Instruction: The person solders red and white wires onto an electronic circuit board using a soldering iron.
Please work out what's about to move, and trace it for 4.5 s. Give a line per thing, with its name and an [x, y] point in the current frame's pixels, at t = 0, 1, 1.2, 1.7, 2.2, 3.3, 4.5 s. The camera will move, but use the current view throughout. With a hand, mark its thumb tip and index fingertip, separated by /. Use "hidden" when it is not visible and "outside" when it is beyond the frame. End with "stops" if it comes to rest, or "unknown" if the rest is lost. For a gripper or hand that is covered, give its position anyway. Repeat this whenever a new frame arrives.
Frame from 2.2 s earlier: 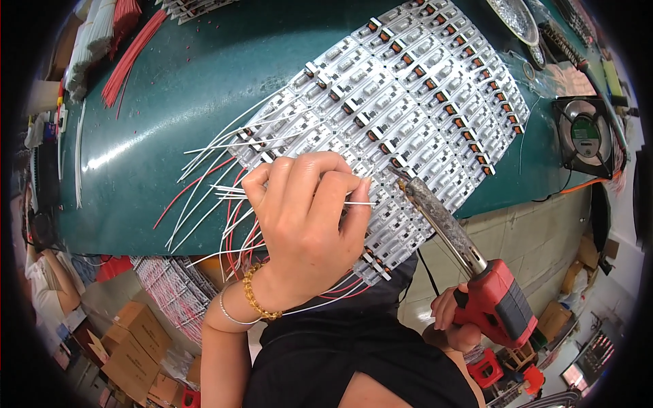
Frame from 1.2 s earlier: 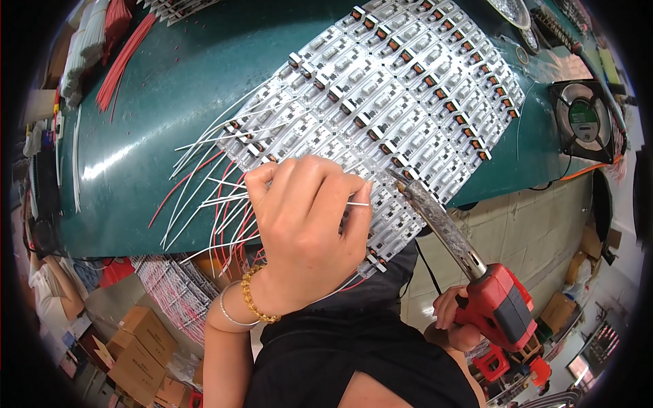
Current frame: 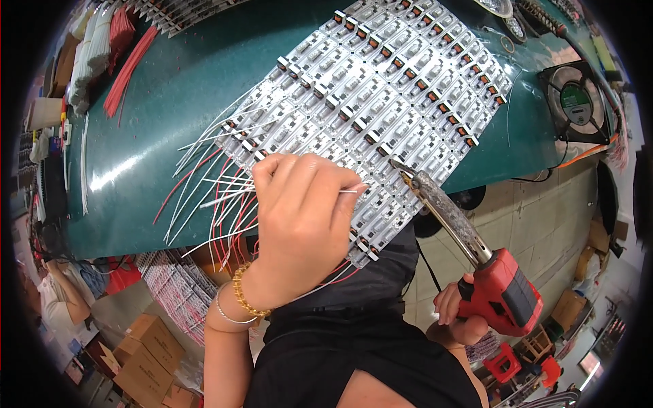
red soldering iron gun: [488, 271] [474, 280] [479, 280] [494, 275] [494, 273] [476, 285] [507, 275]
small bunch of white wires: [286, 189] [289, 194] [289, 194] [282, 190] [274, 195] [312, 212] hidden
left hand: [351, 188]/[350, 188] [354, 187]/[353, 188] [355, 185]/[352, 187] [303, 190]/[303, 181] [309, 189]/[309, 184] [365, 200]/[365, 203] [366, 226]/[365, 208]
right hand: [481, 334]/[457, 259] [469, 334]/[446, 313] [474, 338]/[449, 318] [484, 336]/[463, 267] [485, 332]/[472, 265] [472, 342]/[448, 308] [489, 340]/[475, 268]

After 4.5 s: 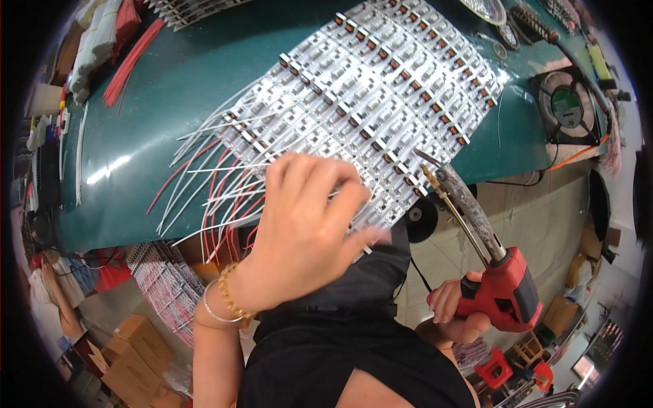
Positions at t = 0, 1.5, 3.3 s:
red soldering iron gun: [498, 269] [502, 228] [458, 289]
small bunch of white wires: hidden [82, 138] [296, 234]
left hand: [359, 220]/[358, 202] [80, 141]/[78, 145] [337, 213]/[333, 213]
right hand: [484, 333]/[466, 264] [494, 286]/[482, 234] [452, 341]/[431, 324]

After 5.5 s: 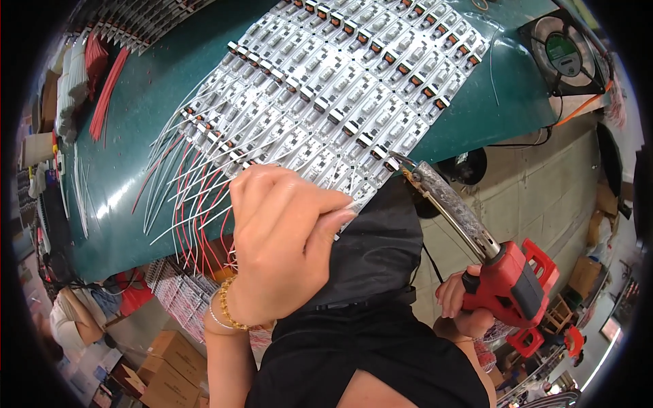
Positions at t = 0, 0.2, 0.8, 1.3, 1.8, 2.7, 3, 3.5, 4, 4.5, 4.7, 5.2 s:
red soldering iron gun: [495, 265] [501, 269] [476, 277] [487, 276] [506, 234] [532, 176] [587, 169] [555, 123] [407, 106] [413, 123] [417, 127] [416, 132]
small bunch of red wires: [107, 90] [107, 90] [107, 90] [107, 90] [107, 90] [93, 95] [60, 97] [126, 93] [176, 113] stops
left hand: [336, 209]/[332, 206] [349, 204]/[344, 199] [349, 199]/[342, 198] [350, 196]/[344, 194] [248, 217]/[247, 215] [105, 79]/[106, 75] [85, 92]/[90, 91] [164, 76]/[159, 78] [223, 84]/[213, 93] stops
right hand: [489, 327]/[462, 254] [495, 334]/[466, 257] [461, 334]/[447, 311] [479, 336]/[456, 286] [502, 306]/[485, 231] [515, 251]/[520, 182] [564, 275]/[576, 158] [550, 262]/[532, 120] [437, 213]/[406, 144] [417, 217]/[416, 170] [429, 215]/[423, 165] [399, 240]/[417, 171]

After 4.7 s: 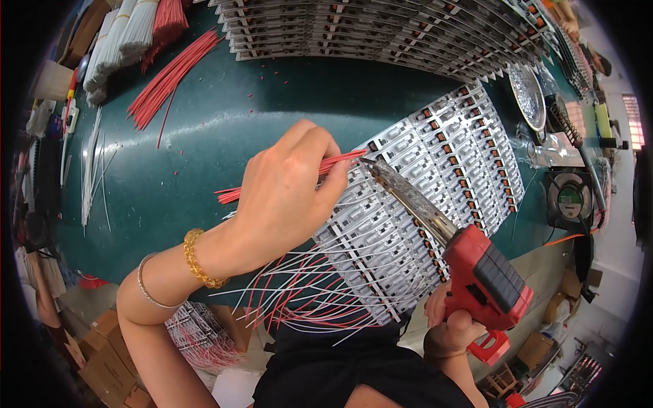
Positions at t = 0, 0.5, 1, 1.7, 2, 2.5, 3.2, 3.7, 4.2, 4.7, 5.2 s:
red soldering iron gun: [463, 250] [465, 256] [475, 256] [569, 176] [566, 225] [491, 280] [467, 266] [465, 269] [475, 278] [466, 283] [472, 283]
small bunch of red wires: [291, 175] [290, 176] [293, 176] [290, 125] [306, 161] [304, 188] [304, 181] [304, 182] [304, 184] [310, 188] [309, 192]
left hand: [337, 164]/[324, 161] [340, 165]/[326, 162] [341, 166]/[327, 163] [285, 124]/[279, 119] [317, 154]/[311, 150] [340, 185]/[326, 174] [348, 177]/[339, 171] [346, 176]/[334, 168] [335, 181]/[342, 174] [347, 190]/[342, 187] [352, 197]/[343, 191]
right hand: [464, 314]/[451, 268] [446, 325]/[449, 274] [462, 328]/[451, 271] [559, 199]/[552, 186] [554, 274]/[544, 226] [475, 349]/[462, 276] [448, 334]/[446, 285] [445, 337]/[445, 278] [461, 343]/[451, 279] [455, 347]/[443, 286] [443, 349]/[449, 289]

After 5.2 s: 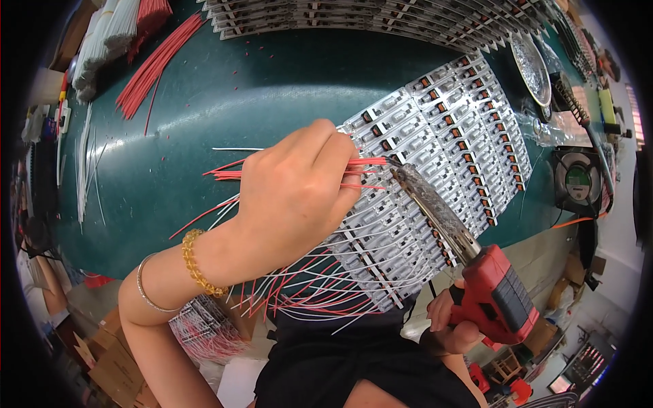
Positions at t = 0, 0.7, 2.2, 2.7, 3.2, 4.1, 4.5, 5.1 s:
red soldering iron gun: [479, 267] [490, 274] [495, 284] [492, 283] [491, 286] [479, 287] [483, 288] [480, 295]
small bunch of red wires: [298, 169] [315, 163] [313, 176] [308, 239] [307, 211] [323, 188] [317, 184] [325, 207]
left hand: [346, 174]/[336, 167] [342, 157]/[339, 163] [351, 169]/[348, 163] [355, 243]/[349, 234] [355, 210]/[349, 201] [364, 188]/[353, 183] [362, 185]/[348, 176] [373, 206]/[371, 207]
right hand: [448, 337]/[455, 273] [474, 342]/[462, 272] [479, 347]/[465, 280] [483, 345]/[464, 278] [481, 347]/[462, 279] [464, 351]/[450, 286] [471, 352]/[457, 282] [474, 348]/[454, 283]

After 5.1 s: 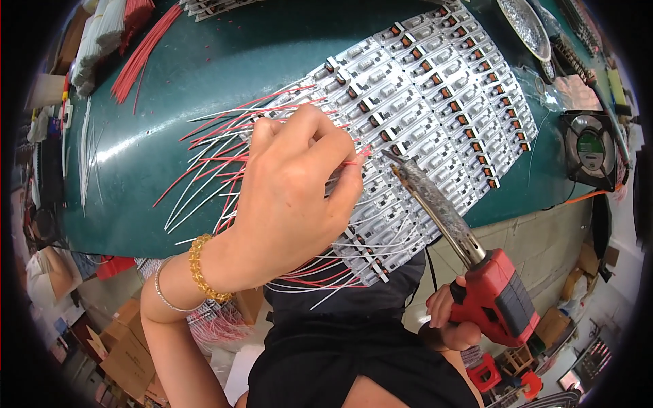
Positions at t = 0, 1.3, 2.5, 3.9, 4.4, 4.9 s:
red soldering iron gun: [484, 272] [490, 274] [488, 279] [486, 285] [488, 294] [485, 294]
small bunch of red wires: [294, 165] [296, 168] [303, 179] [306, 201] [313, 214] [313, 212]
left hand: [349, 164]/[344, 163] [350, 164]/[349, 163] [359, 170]/[355, 176] [367, 185]/[359, 191] [379, 204]/[368, 208] [371, 199]/[369, 201]
right hand: [474, 337]/[455, 259] [473, 345]/[459, 260] [466, 349]/[457, 271] [469, 353]/[458, 281] [475, 359]/[464, 283] [469, 356]/[458, 294]

